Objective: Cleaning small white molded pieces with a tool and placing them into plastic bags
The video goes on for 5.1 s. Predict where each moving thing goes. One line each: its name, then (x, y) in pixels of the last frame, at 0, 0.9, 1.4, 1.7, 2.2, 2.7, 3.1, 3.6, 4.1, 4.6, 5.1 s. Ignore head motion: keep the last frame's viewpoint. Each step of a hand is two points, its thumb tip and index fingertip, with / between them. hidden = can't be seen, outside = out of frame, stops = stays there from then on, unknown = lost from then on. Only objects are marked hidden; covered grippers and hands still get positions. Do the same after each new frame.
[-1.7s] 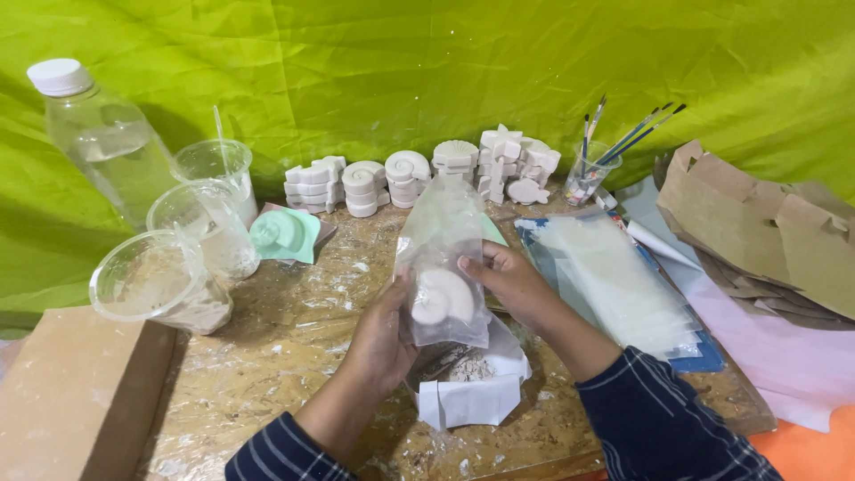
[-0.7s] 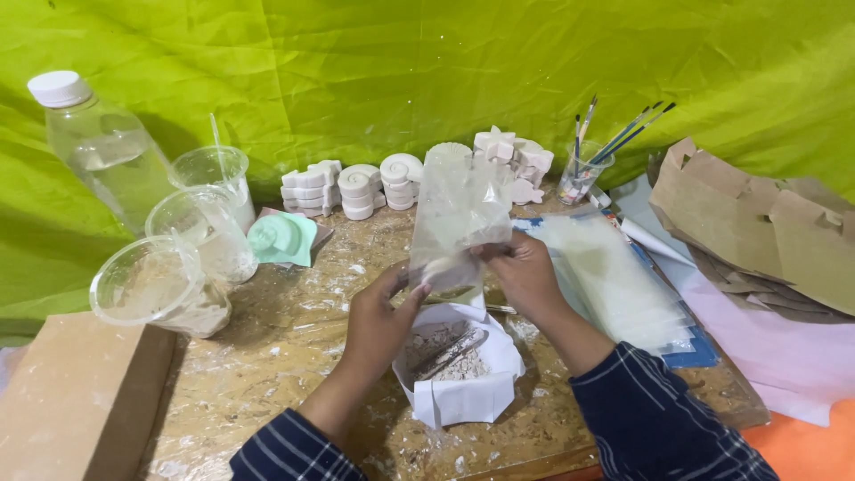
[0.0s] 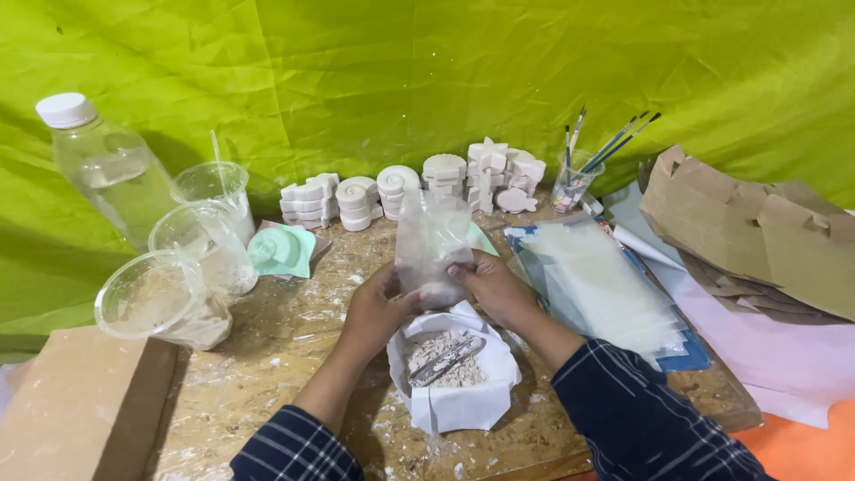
clear plastic bag with white spiral shell piece: (434, 257) (442, 277) (434, 269) (425, 280) (434, 306) (411, 286) (397, 295) (419, 270) (425, 268) (428, 253) (422, 264)
left hand: (425, 299)/(413, 265) (410, 286)/(413, 273) (393, 274)/(404, 267) (412, 292)/(400, 260) (425, 292)/(413, 261) (397, 277)/(392, 266) (395, 278)/(396, 272) (394, 264)/(402, 269) (397, 265)/(411, 272) (401, 268)/(402, 267) (390, 263)/(392, 262)
right hand: (451, 269)/(445, 263) (478, 244)/(478, 214) (453, 276)/(447, 265) (446, 285)/(458, 281) (443, 286)/(436, 273) (462, 248)/(454, 236) (431, 306)/(424, 246) (449, 290)/(446, 262) (493, 232)/(481, 226) (453, 263)/(483, 213) (460, 254)/(452, 237)

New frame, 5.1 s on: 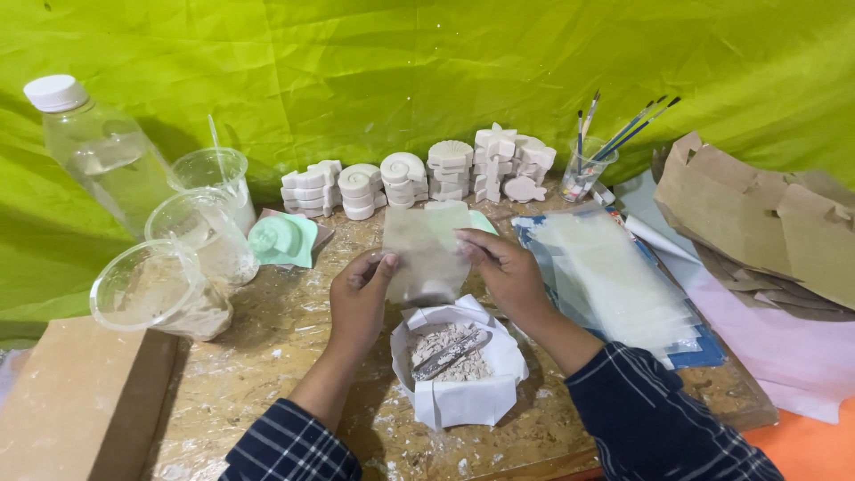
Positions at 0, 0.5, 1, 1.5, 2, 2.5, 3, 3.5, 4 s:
clear plastic bag with white spiral shell piece: (426, 258) (427, 277) (428, 279) (426, 276) (427, 284) (432, 294) (425, 280) (417, 277) (385, 273)
left hand: (392, 257)/(394, 256) (393, 264)/(397, 265) (383, 261)/(396, 265) (383, 260)/(386, 264) (389, 261)/(373, 253) (424, 319)/(428, 285) (418, 294)/(414, 268) (421, 282)/(390, 250) (385, 277)/(355, 246)
right hand: (466, 247)/(457, 230) (458, 254)/(459, 251) (453, 277)/(448, 241) (459, 265)/(446, 263) (456, 277)/(458, 257) (460, 274)/(462, 259) (464, 250)/(453, 229) (445, 283)/(442, 258) (465, 250)/(461, 235)

